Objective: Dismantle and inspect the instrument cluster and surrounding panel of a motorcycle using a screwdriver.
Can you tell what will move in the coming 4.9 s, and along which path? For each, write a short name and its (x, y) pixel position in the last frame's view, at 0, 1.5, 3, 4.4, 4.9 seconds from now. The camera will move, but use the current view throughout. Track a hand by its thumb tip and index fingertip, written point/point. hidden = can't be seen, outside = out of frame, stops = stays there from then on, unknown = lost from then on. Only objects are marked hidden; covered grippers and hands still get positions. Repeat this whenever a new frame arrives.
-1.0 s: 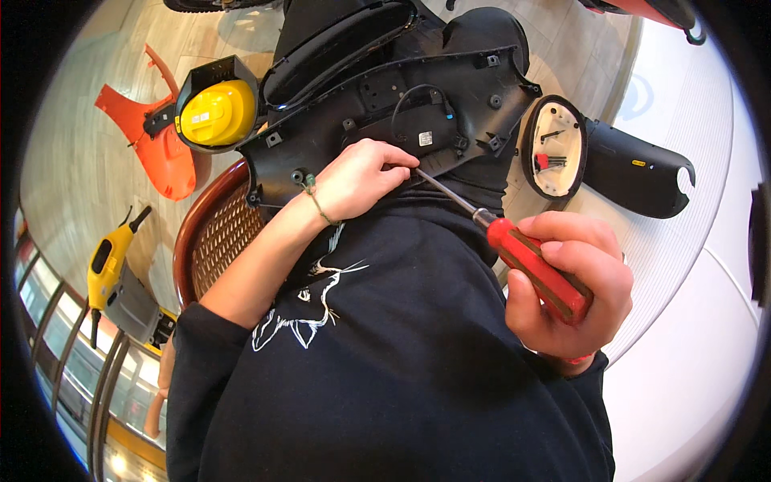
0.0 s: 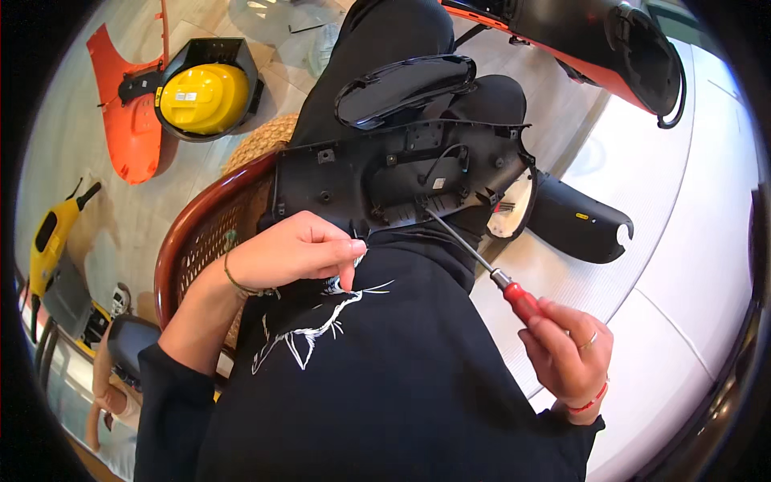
left hand: (363, 251)/(348, 292) (377, 264)/(362, 297) (381, 259)/(364, 294) (380, 254)/(363, 286) (374, 246)/(361, 277)
right hand: (526, 331)/(536, 317) (527, 325)/(545, 309) (527, 319)/(539, 301) (522, 319)/(537, 300) (513, 315)/(545, 297)

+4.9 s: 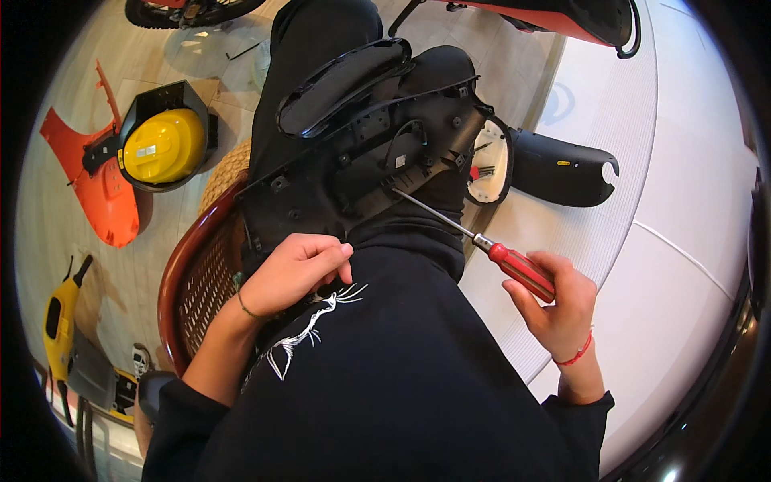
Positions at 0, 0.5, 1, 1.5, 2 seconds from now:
red-handled screwdriver: (487, 246) (490, 242) (488, 243) (549, 212) (551, 206)
left hand: (350, 249)/(347, 281) (339, 241)/(346, 253) (331, 232)/(339, 246) (332, 240)/(340, 258) (347, 231)/(352, 251)
right hand: (505, 285)/(533, 260) (508, 279)/(536, 255) (511, 277)/(539, 254) (583, 239)/(592, 224) (594, 230)/(595, 208)

